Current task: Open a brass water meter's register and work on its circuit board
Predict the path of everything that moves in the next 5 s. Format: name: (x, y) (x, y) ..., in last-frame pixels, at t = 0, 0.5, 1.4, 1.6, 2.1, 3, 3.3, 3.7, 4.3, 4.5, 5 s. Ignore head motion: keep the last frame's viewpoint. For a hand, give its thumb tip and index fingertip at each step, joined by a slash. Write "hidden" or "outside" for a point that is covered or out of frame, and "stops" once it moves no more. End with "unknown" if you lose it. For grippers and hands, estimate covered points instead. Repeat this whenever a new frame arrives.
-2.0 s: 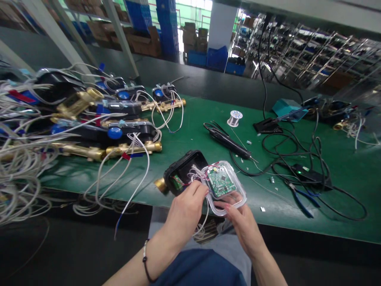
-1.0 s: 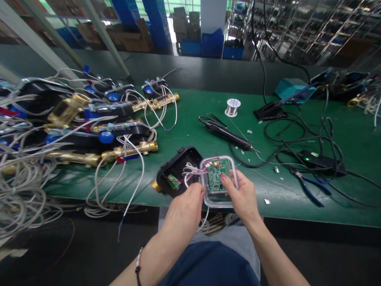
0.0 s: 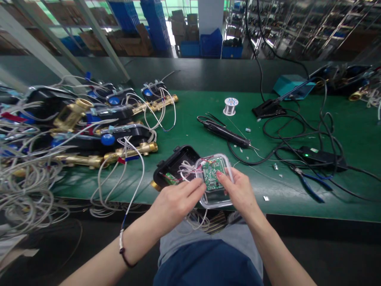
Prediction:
clear plastic case with green circuit board: (215, 180) (216, 181) (216, 181) (214, 181) (214, 180) (210, 175) (211, 172) (211, 171) (212, 169) stops
left hand: (196, 194)/(204, 188) (195, 190)/(201, 194) (198, 187)/(204, 192) (193, 189)/(204, 188) (195, 191)/(199, 193) (196, 184)/(201, 187) (194, 187)/(199, 188) (192, 183)/(201, 187) (197, 183)/(200, 185) stops
right hand: (216, 172)/(220, 180) (216, 173)/(217, 178) (215, 173)/(217, 178) (215, 173)/(218, 179) (214, 173)/(217, 179) (212, 168)/(214, 175) (213, 165)/(216, 172) (213, 164)/(214, 170) stops

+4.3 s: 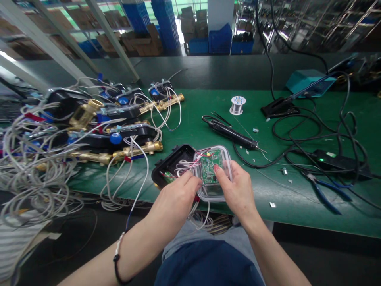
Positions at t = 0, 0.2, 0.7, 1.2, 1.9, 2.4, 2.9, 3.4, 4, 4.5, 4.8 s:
clear plastic case with green circuit board: (213, 173) (212, 173) (211, 171) (215, 186) (212, 191) (207, 201) (206, 198) (204, 198) (202, 198) (197, 199) (196, 200)
blue-handled cutting pliers: (323, 188) (323, 188) (323, 188) (323, 188) (321, 174) (297, 181) (228, 216) hidden hidden hidden hidden
left hand: (197, 187)/(201, 189) (197, 188)/(200, 190) (199, 189)/(201, 193) (200, 199)/(204, 195) (196, 203)/(201, 205) (186, 210)/(193, 209) (185, 213)/(194, 207) (184, 213)/(192, 206) (183, 212)/(190, 206) stops
right hand: (215, 166)/(217, 171) (214, 167)/(216, 171) (214, 167)/(215, 171) (247, 179)/(248, 173) (332, 181)/(331, 185) (295, 193)/(284, 182) (236, 222)/(217, 207) (212, 212)/(203, 198) (198, 217)/(196, 198) (190, 212)/(198, 204) (190, 208)/(199, 206)

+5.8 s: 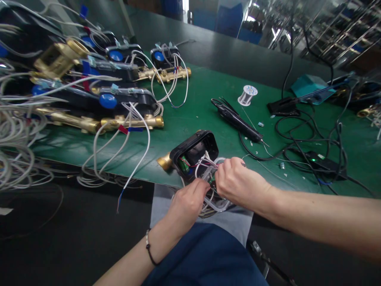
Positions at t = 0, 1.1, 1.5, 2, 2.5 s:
left hand: (207, 189)/(209, 192) (210, 193)/(214, 192) (209, 193)/(214, 190) stops
right hand: (224, 176)/(228, 179) (233, 179)/(232, 182) (241, 179)/(238, 181) (239, 178)/(237, 181) (235, 177)/(233, 179)

